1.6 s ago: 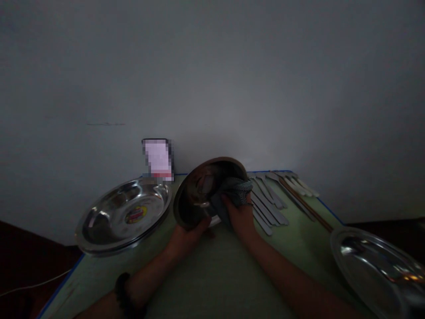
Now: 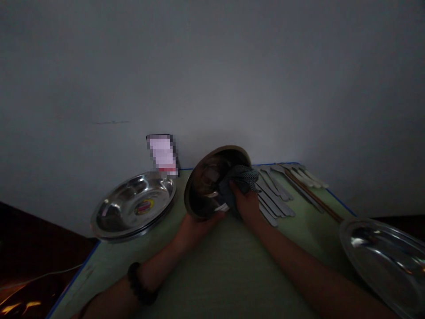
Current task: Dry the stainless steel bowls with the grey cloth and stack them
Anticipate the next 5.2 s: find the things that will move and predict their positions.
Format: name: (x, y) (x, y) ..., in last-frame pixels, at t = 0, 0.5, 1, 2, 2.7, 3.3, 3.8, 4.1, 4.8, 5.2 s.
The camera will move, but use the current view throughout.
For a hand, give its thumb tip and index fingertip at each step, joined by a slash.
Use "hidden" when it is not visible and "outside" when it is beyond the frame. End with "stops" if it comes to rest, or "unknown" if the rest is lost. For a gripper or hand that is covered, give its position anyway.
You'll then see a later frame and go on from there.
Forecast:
stainless steel bowl: (216, 183) (212, 181) (214, 183) (218, 185) (218, 185) (217, 184) (207, 180) (217, 184) (216, 185) (218, 189)
grey cloth: (238, 183) (229, 183) (243, 181) (239, 180) (243, 180) (241, 177) (228, 181) (240, 177) (240, 179) (235, 180)
right hand: (231, 181)/(231, 177) (223, 185)/(230, 177) (234, 177)/(233, 176) (231, 179)/(231, 178) (237, 176)/(237, 176) (233, 179)/(235, 176) (222, 186)/(224, 183) (233, 180)/(234, 177) (235, 180)/(236, 176) (224, 186)/(237, 174)

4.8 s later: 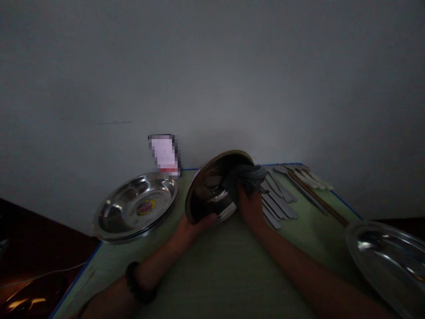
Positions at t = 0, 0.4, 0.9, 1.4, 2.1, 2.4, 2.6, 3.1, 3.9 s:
stainless steel bowl: (218, 186) (220, 190) (215, 189) (217, 200) (219, 199) (217, 197) (216, 196) (216, 198) (216, 193)
grey cloth: (242, 180) (238, 181) (242, 176) (238, 178) (237, 178) (232, 180) (233, 179) (231, 177) (223, 200)
left hand: (218, 212)/(211, 190) (229, 233)/(222, 199) (214, 209)/(207, 188) (208, 209)/(194, 192) (211, 210)/(197, 190) (224, 220)/(195, 183) (222, 214)/(196, 181) (209, 207)/(195, 182) (197, 196)/(195, 181)
right hand: (238, 181)/(238, 177) (227, 187)/(239, 175) (233, 183)/(243, 173) (233, 186)/(243, 175) (233, 187)/(242, 174) (231, 188)/(242, 169) (233, 188)/(242, 170) (235, 188)/(230, 174) (215, 215)/(206, 216)

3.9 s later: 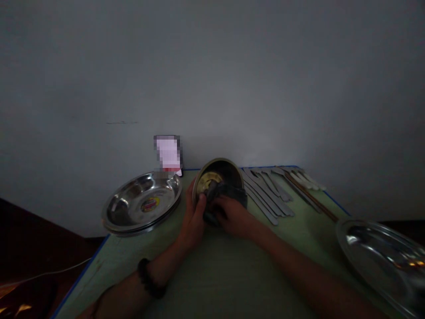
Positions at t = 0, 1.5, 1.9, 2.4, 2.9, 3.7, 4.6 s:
stainless steel bowl: (219, 191) (216, 194) (224, 201) (222, 200) (224, 195) (223, 192) (221, 192)
grey cloth: (224, 198) (216, 195) (223, 198) (207, 199) (226, 190) (226, 192) (216, 186)
left hand: (201, 193)/(199, 179) (194, 185)/(200, 178) (201, 189)/(208, 181) (194, 187)/(206, 186) (201, 189)/(206, 181) (212, 198)/(209, 181) (205, 190)/(205, 183)
right hand: (217, 212)/(208, 213) (226, 200)/(224, 201) (230, 200)/(226, 197) (208, 200)/(204, 188) (233, 188)/(228, 185) (230, 204)/(230, 193) (219, 199)/(220, 178)

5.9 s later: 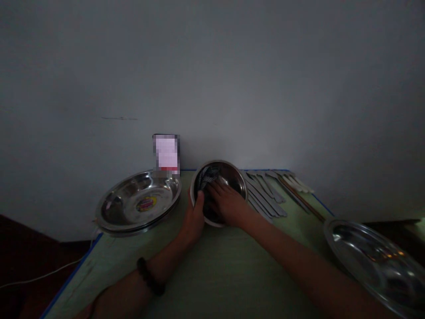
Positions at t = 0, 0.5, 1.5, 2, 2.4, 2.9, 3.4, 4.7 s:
stainless steel bowl: (218, 193) (218, 192) (218, 189) (217, 191) (219, 192) (222, 193) (223, 194) (229, 201)
grey cloth: (209, 188) (206, 204) (220, 207) (227, 200) (225, 209) (222, 214) (228, 214) (240, 173)
right hand: (208, 203)/(206, 185) (218, 221)/(202, 211) (237, 220)/(222, 211) (240, 226)/(223, 214) (238, 223)/(227, 218) (226, 230)/(223, 213) (235, 220)/(230, 214) (238, 179)/(238, 166)

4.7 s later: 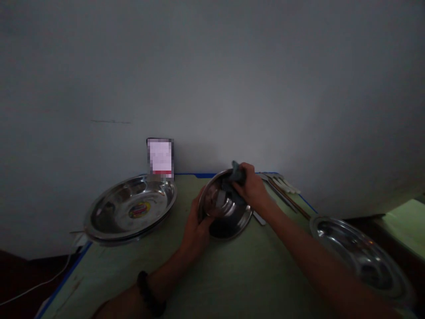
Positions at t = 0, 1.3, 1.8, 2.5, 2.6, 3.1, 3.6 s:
stainless steel bowl: (225, 204) (224, 197) (220, 193) (231, 194) (231, 192) (228, 195) (229, 196)
grey cloth: (234, 176) (234, 198) (232, 203) (245, 193) (254, 188) stops
left hand: (216, 210)/(207, 188) (216, 209)/(204, 189) (223, 216)/(220, 211) (225, 216)/(221, 222) (223, 212)/(220, 218) (219, 208)/(218, 216) (220, 209)/(218, 214)
right hand: (232, 182)/(233, 169) (240, 188)/(241, 187) (232, 195)/(236, 188) (240, 188)/(246, 184) (246, 185)/(253, 181) (247, 184)/(256, 179) (245, 187)/(252, 182)

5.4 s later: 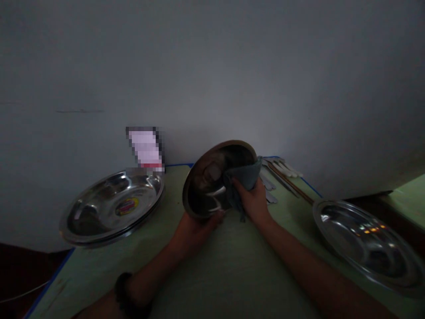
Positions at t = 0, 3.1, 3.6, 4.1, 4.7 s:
grey cloth: (241, 181) (254, 177) (252, 177) (247, 180) (243, 180)

